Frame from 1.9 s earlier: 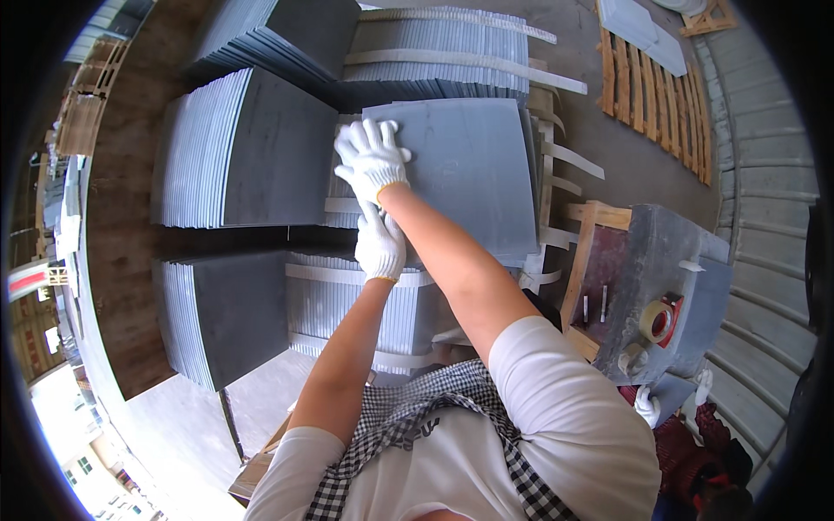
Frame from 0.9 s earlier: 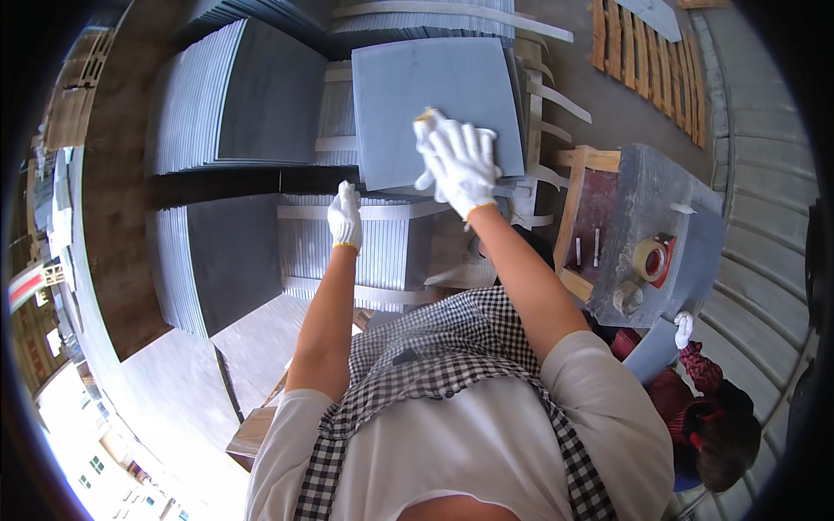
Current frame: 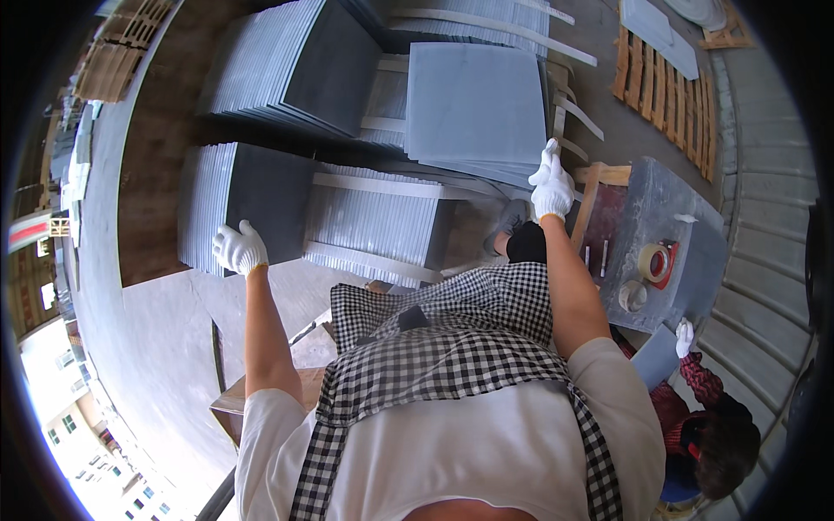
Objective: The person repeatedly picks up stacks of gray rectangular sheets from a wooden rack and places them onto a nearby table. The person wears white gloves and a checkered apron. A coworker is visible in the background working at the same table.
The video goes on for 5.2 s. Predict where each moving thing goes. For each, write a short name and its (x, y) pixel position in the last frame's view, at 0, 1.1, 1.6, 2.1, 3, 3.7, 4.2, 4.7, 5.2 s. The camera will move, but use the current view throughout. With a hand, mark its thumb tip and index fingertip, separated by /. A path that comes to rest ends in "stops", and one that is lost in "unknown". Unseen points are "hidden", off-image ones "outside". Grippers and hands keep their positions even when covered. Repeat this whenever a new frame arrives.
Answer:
loose white wiping glove: (545, 169) (496, 201) (460, 225) (460, 238) (496, 215) (569, 181) (541, 195) (502, 197) (502, 191)
left hand: (241, 222)/(223, 229) (241, 221)/(234, 231) (375, 177)/(368, 175) (400, 146)/(405, 155) (409, 141)/(406, 152) (407, 145)/(406, 157) (386, 145)/(411, 154) (396, 163)/(430, 170) (421, 163)/(461, 172)
right hand: (543, 167)/(551, 155) (503, 176)/(491, 191) (470, 203)/(464, 210) (472, 218)/(462, 222) (504, 199)/(500, 200) (563, 169)/(567, 170) (553, 174)/(542, 175) (521, 167)/(503, 181) (512, 151)/(503, 166)

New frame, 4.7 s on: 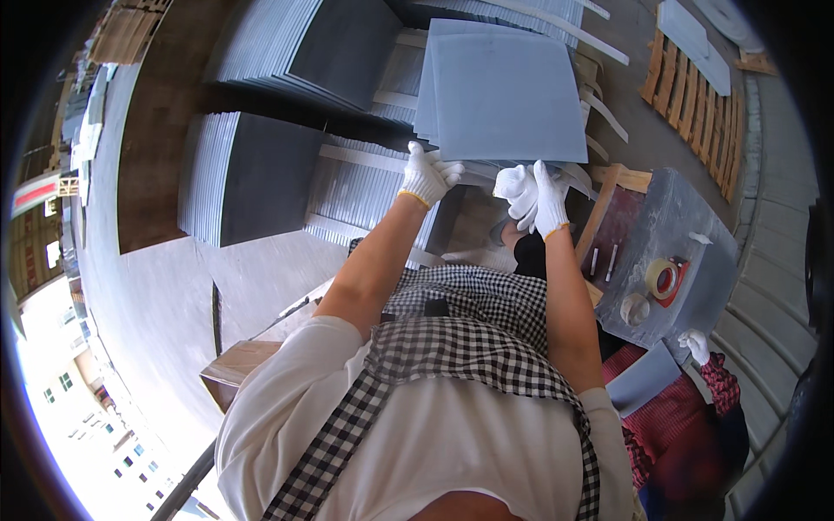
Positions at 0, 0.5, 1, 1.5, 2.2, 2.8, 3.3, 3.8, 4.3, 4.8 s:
gray square tile: (507, 96) (515, 98) (523, 86) (527, 83) (544, 80) (600, 140) (610, 201) (601, 225) (592, 234) (587, 231)
loose white wiping glove: (517, 190) (518, 184) (533, 186) (540, 185) (556, 187) (579, 256) (577, 316) (574, 323) (571, 317) (570, 316)
left hand: (409, 141)/(445, 152) (435, 144)/(477, 159) (468, 135)/(498, 154) (504, 167)/(508, 162) (536, 86)/(539, 97) (611, 159)/(604, 166) (628, 225)/(614, 240) (618, 234)/(608, 245) (612, 237)/(604, 243) (608, 235)/(597, 239)
right hand: (541, 162)/(520, 173) (533, 143)/(521, 158) (555, 137)/(563, 174) (560, 132)/(560, 165) (580, 139)/(586, 179) (634, 227)/(609, 207) (617, 287)/(607, 273) (610, 310)/(597, 319) (604, 304)/(590, 309) (602, 303)/(588, 313)

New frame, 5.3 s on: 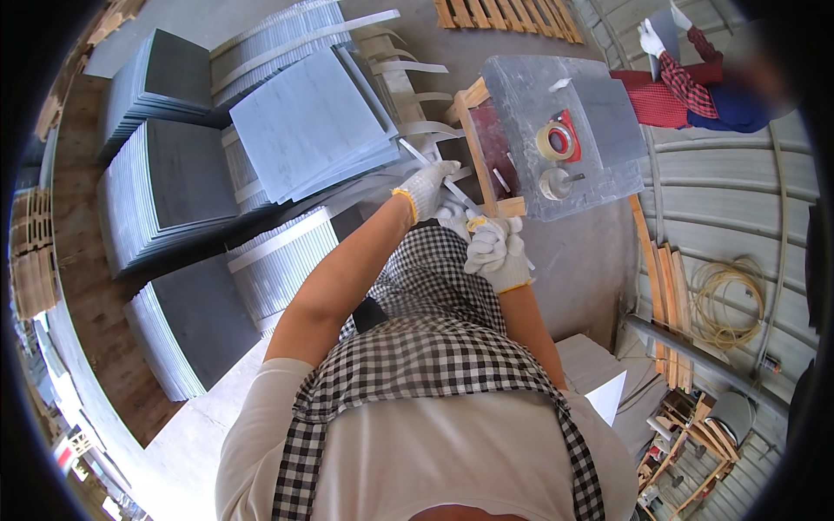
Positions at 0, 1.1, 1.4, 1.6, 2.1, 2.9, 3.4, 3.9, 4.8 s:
gray square tile: (450, 184) (494, 254) (487, 243) (483, 236) (473, 218) (474, 216) (483, 221) (521, 270) (624, 206)
loose white wiping glove: (486, 245) (485, 245) (482, 242) (481, 241) (477, 232) (478, 240) (490, 241) (536, 298) (647, 251)
left hand: (456, 161)/(460, 180) (323, 253)/(331, 266) (324, 251)/(328, 264) (323, 259)/(328, 271) (323, 261)/(327, 272) (327, 257)/(327, 269) (326, 255)/(328, 266) (332, 244)/(335, 255) (334, 244)/(336, 252)
right hand: (498, 227)/(493, 233) (470, 252)/(471, 260) (460, 258)/(465, 261) (458, 256)/(465, 255) (454, 247)/(456, 251) (459, 249)/(469, 255) (469, 253)/(478, 258) (549, 279)/(550, 285) (648, 224)/(645, 227)

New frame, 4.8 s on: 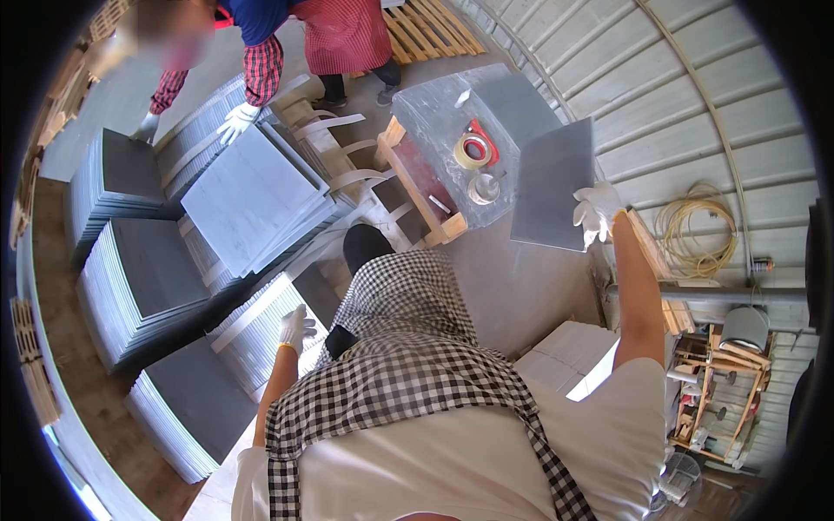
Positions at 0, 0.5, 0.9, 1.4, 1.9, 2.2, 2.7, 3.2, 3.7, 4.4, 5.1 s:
gray square tile: (553, 185) (549, 169) (553, 172) (550, 171) (552, 172) (551, 168) (557, 176) (541, 167) stops
loose white wiping glove: (589, 218) (580, 182) (584, 181) (586, 185) (596, 198) (603, 208) (607, 222) (613, 226) (588, 254) (535, 277) (370, 164)
left hand: (302, 304)/(306, 311) (303, 312)/(309, 318) (302, 321)/(306, 331) (300, 325)/(306, 334) (297, 331)/(307, 336) (296, 326)/(304, 332) (297, 324)/(304, 334) (297, 328)/(305, 334) (295, 326)/(301, 335) (296, 335)/(302, 339) (216, 354)/(200, 360)
right hand: (580, 193)/(579, 197) (565, 165)/(572, 173) (572, 173)/(579, 171) (577, 174)/(589, 172) (587, 192)/(594, 192) (594, 208)/(591, 194) (595, 214)/(588, 190) (603, 211)/(603, 201) (595, 229)/(609, 226) (535, 257)/(539, 257) (364, 147)/(363, 130)

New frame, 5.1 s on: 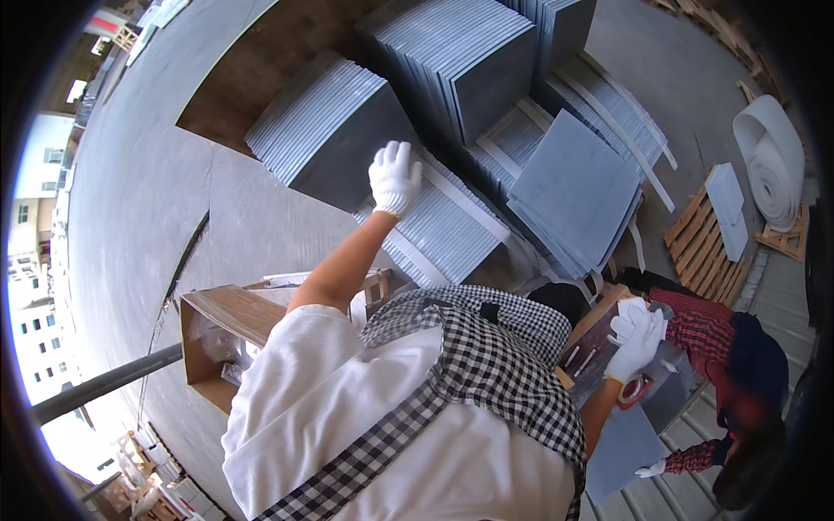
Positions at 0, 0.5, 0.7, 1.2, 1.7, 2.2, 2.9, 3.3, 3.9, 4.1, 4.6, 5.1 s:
gray square tile: (352, 154) (364, 142) (364, 146) (376, 144) (393, 162) (437, 175) (599, 188) (575, 185) (567, 183) (575, 189) (573, 187) (580, 188)
loose white wiping glove: (629, 320) (576, 265) (579, 273) (564, 268) (566, 275) (583, 287) (611, 315) (607, 275) (579, 233) (622, 260) (590, 237) (617, 226)
left hand: (417, 166)/(406, 146) (354, 142)/(330, 129) (356, 139)/(334, 130) (349, 139)/(333, 134) (381, 165)/(364, 164) (416, 148)/(404, 153) (584, 151)/(579, 154) (545, 148)/(532, 153) (534, 151)/(501, 150) (541, 154)/(510, 150) (543, 156)/(517, 149) (528, 178)/(499, 156)
right hand: (646, 317)/(656, 308) (598, 254)/(602, 245) (601, 260)/(602, 253) (584, 259)/(590, 252) (584, 267)/(592, 261) (609, 285)/(604, 279) (639, 322)/(629, 311) (622, 272)/(626, 272) (564, 223)/(575, 214) (622, 244)/(627, 241) (569, 237)/(582, 221) (594, 212)/(609, 200)

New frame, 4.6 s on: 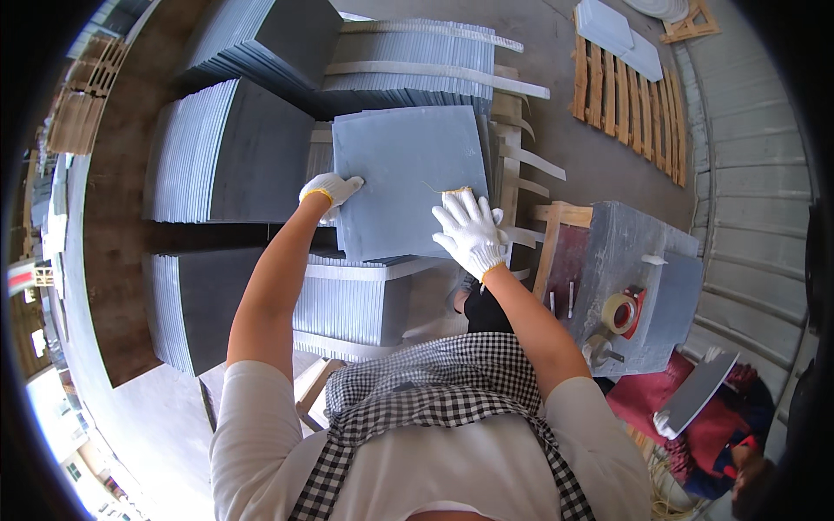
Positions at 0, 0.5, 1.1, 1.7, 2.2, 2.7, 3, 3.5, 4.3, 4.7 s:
loose white wiping glove: (463, 218) (484, 181) (341, 169) (413, 177) (374, 255) (379, 295) (368, 288) (370, 292) (373, 301) (371, 299)
left hand: (364, 178)/(341, 187) (366, 209)/(332, 208) (341, 217)/(334, 216) (305, 317)/(309, 315) (339, 241)/(335, 234) (436, 147)/(425, 125) (436, 134)/(420, 111) (436, 147)/(420, 127) (451, 145)/(439, 113) (449, 136)/(436, 104)
right hand: (440, 236)/(442, 209) (450, 187)/(458, 162) (316, 189)/(315, 167) (376, 191)/(384, 168) (355, 270)/(358, 256) (368, 297)/(370, 294) (359, 288)/(362, 285) (361, 288)/(362, 288) (362, 298)/(365, 299) (362, 297)/(364, 298)

